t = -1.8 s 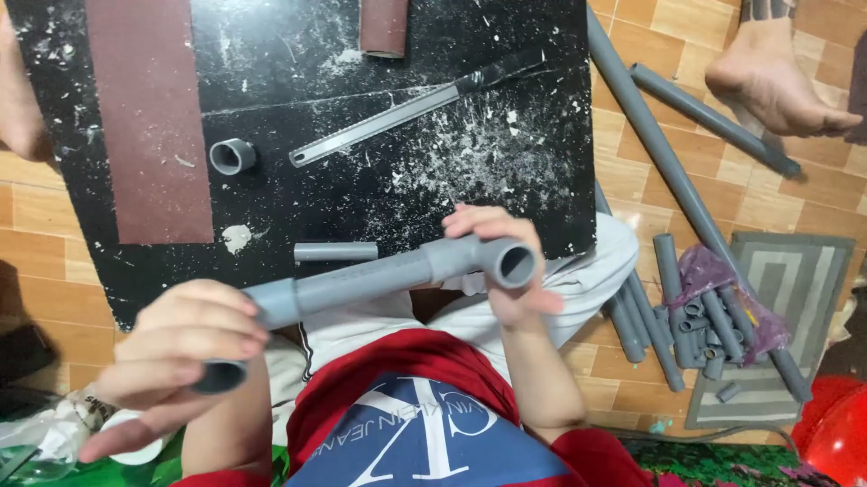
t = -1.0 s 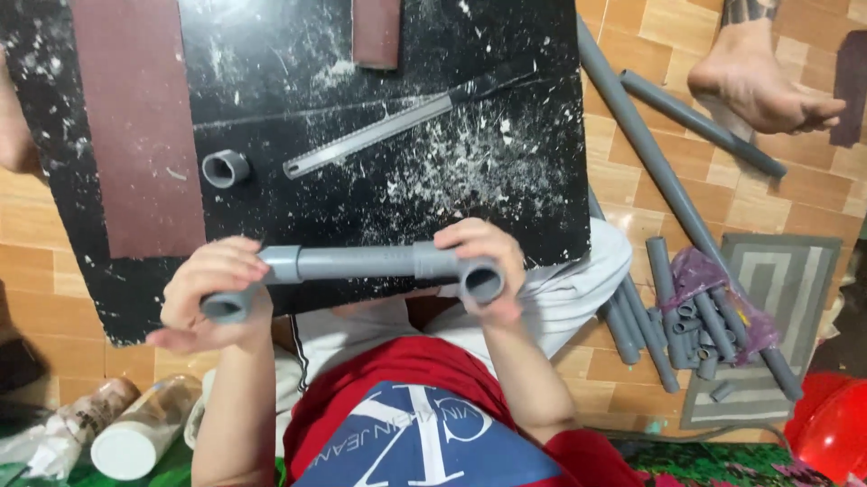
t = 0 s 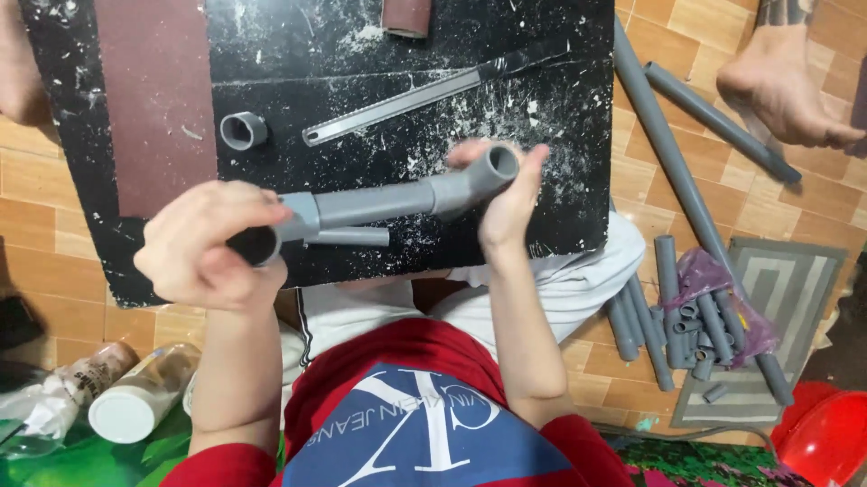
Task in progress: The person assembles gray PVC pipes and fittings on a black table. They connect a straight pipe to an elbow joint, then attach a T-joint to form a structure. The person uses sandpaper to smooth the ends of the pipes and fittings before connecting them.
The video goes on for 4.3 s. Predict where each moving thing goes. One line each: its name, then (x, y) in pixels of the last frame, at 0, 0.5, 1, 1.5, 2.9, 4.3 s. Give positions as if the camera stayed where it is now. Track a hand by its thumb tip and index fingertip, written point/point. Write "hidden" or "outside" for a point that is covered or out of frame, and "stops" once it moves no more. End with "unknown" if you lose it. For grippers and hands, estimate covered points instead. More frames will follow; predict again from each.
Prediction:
gray PVC pipe with T-joint: (413, 198) (409, 227) (489, 188) (480, 206) (475, 272) (517, 208)
gray PVC elbow joint: (271, 227) (351, 295) (511, 324) (506, 331) (491, 366) (446, 322)
short gray PVC pipe: (347, 237) (347, 237) (347, 237) (360, 238) (398, 191) (385, 190)
left hand: (216, 241)/(278, 209) (466, 330)/(433, 299) (508, 378)/(520, 333) (357, 241)/(358, 224) (400, 203)/(393, 175) (471, 364)/(474, 327)
right hand: (549, 156)/(463, 162) (471, 210)/(450, 206) (490, 243)/(522, 168) (484, 265)/(460, 224) (451, 298)/(458, 317) (502, 241)/(475, 229)

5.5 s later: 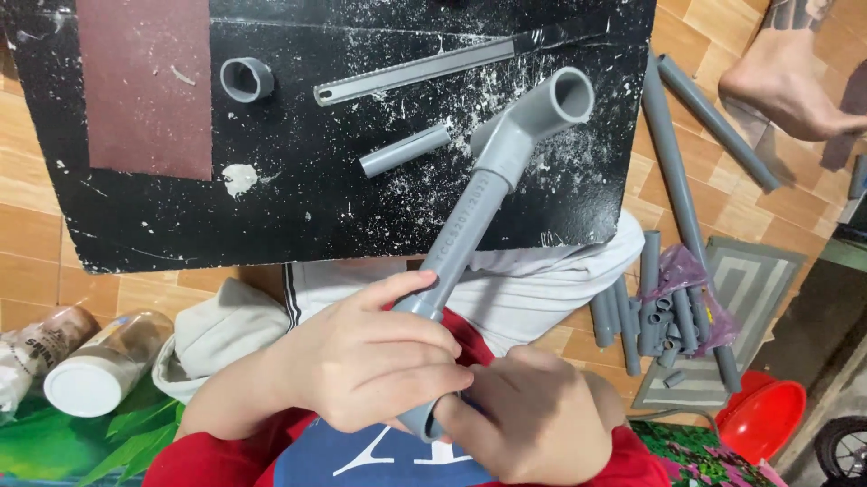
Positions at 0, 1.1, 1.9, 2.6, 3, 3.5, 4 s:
gray PVC pipe with T-joint: (485, 196) (473, 207) (504, 223) (489, 221) (494, 206) (517, 222) (499, 230)
gray PVC elbow joint: (417, 372) (417, 362) (449, 406) (519, 358) (516, 343) (540, 373) (589, 361)
left hand: (438, 411)/(461, 373) (441, 422)/(463, 351) (469, 463)/(496, 411) (421, 183)/(407, 143) (433, 183)/(410, 157) (398, 186)/(410, 153) (406, 189)/(417, 144)
right hand: (446, 411)/(450, 392) (421, 394)/(446, 385) (506, 260)/(450, 208) (503, 231)/(465, 226) (508, 219)/(469, 215) (528, 249)/(484, 241) (536, 226)/(480, 244)

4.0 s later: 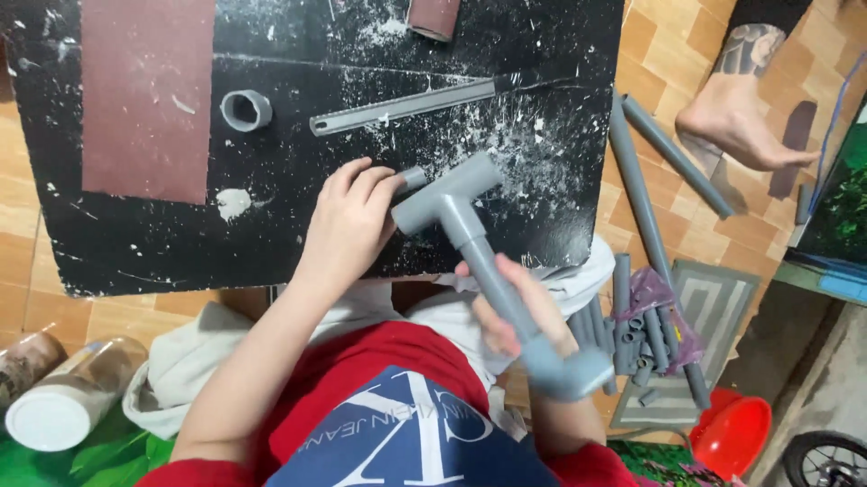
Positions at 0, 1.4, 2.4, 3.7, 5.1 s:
gray PVC pipe with T-joint: (477, 254) (439, 286) (442, 277) (477, 301) (430, 294)
gray PVC elbow joint: (565, 373) (488, 371) (616, 298) (658, 326) (620, 368)
short gray PVC pipe: (393, 188) (371, 192) stops
left hand: (389, 217)/(399, 176) (409, 221)/(418, 182) (399, 289)/(373, 251) (439, 296)/(429, 265) (486, 314)/(458, 312)
right hand: (510, 249)/(460, 267) (437, 313)/(429, 290) (658, 352)/(563, 292) (661, 340)/(618, 327) (594, 398)/(573, 363)

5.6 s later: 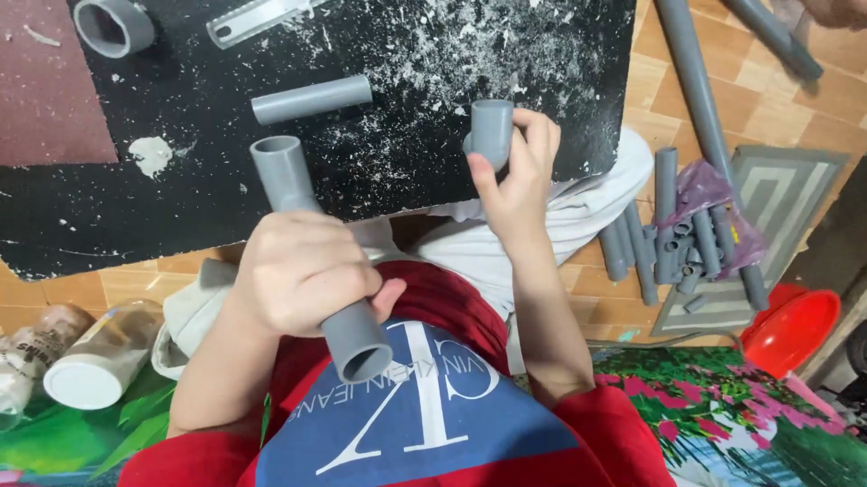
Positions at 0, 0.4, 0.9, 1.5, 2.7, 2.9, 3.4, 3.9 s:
gray PVC pipe with T-joint: (314, 257) (304, 245) (303, 254) (301, 238) (293, 244) (286, 234) (321, 234) (316, 226)
gray PVC elbow joint: (489, 135) (419, 130) (419, 130) (419, 130) (447, 139) (474, 193) (467, 335) (459, 300)
small curved PVC scrap: hidden hidden hidden hidden (373, 328) (380, 304) hidden hidden
left hand: (398, 269)/(371, 293) (386, 258)/(357, 282) (390, 279)/(370, 287) (391, 249)/(365, 267) (369, 388)/(365, 273) (384, 348)/(365, 261) (413, 254)/(405, 228) (418, 241)/(399, 232)
right hand: (467, 152)/(481, 127) (490, 191)/(517, 169) (393, 253)/(398, 249) (401, 284)/(404, 254) (453, 151)/(470, 104) (478, 218)/(539, 176) (481, 355)/(522, 320) (460, 324)/(486, 281)

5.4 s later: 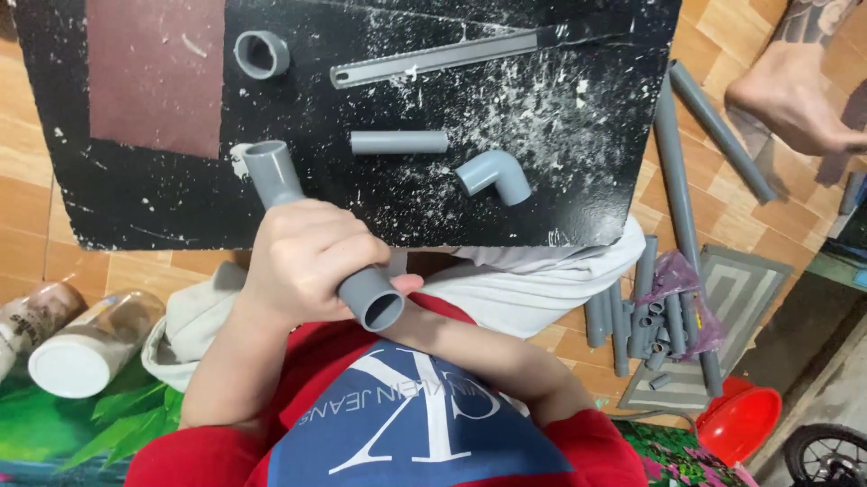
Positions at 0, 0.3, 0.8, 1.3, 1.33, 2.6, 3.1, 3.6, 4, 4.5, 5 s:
gray PVC pipe with T-joint: (312, 233) (341, 236) (373, 253) (367, 240) (364, 237) (423, 207) (491, 230) (489, 231) (456, 267) (455, 276) (469, 293)
gray PVC elbow joint: (496, 172) (496, 172) (496, 172) (515, 207) (523, 219) (554, 272) (497, 344) (485, 348) (467, 350) (463, 382) (484, 404)
left hand: (411, 264)/(381, 265) (450, 275)/(403, 263) (479, 293)/(437, 277) (465, 261)/(438, 257) (464, 256)/(437, 254) (509, 216)/(503, 224) (416, 352)/(417, 345) (385, 167)/(384, 130) (424, 191)/(442, 150) (447, 197)/(452, 171) (461, 216)/(464, 203)
right hand: (368, 315)/(366, 299) (405, 418)/(415, 400) (501, 341)/(505, 321) (499, 214)/(537, 179) (503, 229)/(544, 198) (513, 261)/(557, 234) (467, 288)/(467, 300) (456, 296)/(461, 307) (443, 308)/(453, 302) (432, 319)/(439, 342) (459, 366)/(467, 359)

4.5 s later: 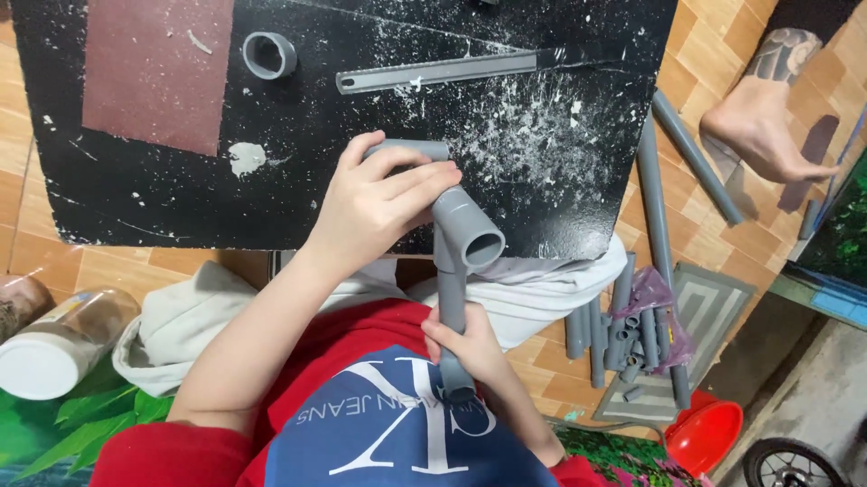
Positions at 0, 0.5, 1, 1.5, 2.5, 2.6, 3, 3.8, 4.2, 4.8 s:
gray PVC pipe with T-joint: (451, 277) (466, 294) (458, 288) (571, 289) (522, 289) (508, 266) (505, 274) (573, 324) (584, 307) (484, 264)
gray PVC elbow joint: (458, 383) (480, 404) (472, 406) (517, 411) (461, 362) (462, 373) (473, 378) (464, 350) (472, 326) (484, 337)
short gray PVC pipe: (405, 150) (405, 150) (405, 150) (418, 137) (423, 165) (423, 165) (423, 165) (425, 171) (419, 173) (416, 172)
left hand: (450, 198)/(458, 173) (464, 217)/(468, 204) (462, 213)/(465, 201) (431, 158)/(436, 116) (320, 103)/(260, 32) (298, 89)/outside (301, 87)/(277, 7) (429, 183)/(440, 159) (422, 187)/(431, 162) (438, 258)/(436, 184)
right hand: (423, 322)/(429, 345) (450, 368)/(457, 362) (438, 358)/(440, 358) (503, 339)/(507, 342) (454, 314)/(459, 316) (462, 310)/(462, 310) (458, 321)/(452, 311) (538, 337)/(519, 307) (532, 299)/(545, 277) (462, 284)/(455, 261)

